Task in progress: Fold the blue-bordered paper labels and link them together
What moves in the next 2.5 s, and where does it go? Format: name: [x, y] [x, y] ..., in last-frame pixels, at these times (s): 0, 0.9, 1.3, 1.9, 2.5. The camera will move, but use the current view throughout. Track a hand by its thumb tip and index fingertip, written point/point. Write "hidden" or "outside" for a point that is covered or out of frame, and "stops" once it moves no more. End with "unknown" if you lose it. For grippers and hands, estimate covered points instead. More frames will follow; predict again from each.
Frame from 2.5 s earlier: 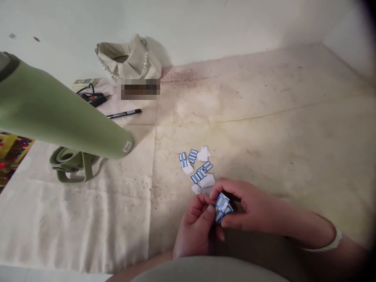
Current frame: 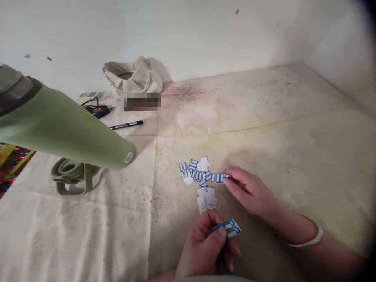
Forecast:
bunch of blue-bordered paper labels: [228, 229] [218, 222] [219, 216] [218, 222] [224, 224]
blue-bordered paper label: [219, 178] [208, 176] [208, 176] [208, 176] hidden
left hand: [226, 224]/[221, 229] [212, 211]/[225, 210] [220, 216]/[219, 209] [225, 219]/[223, 219] [226, 226]/[223, 224]
right hand: [224, 178]/[225, 185] [224, 217]/[233, 225] [225, 228]/[211, 195] [222, 217]/[217, 207] [203, 197]/[200, 175]

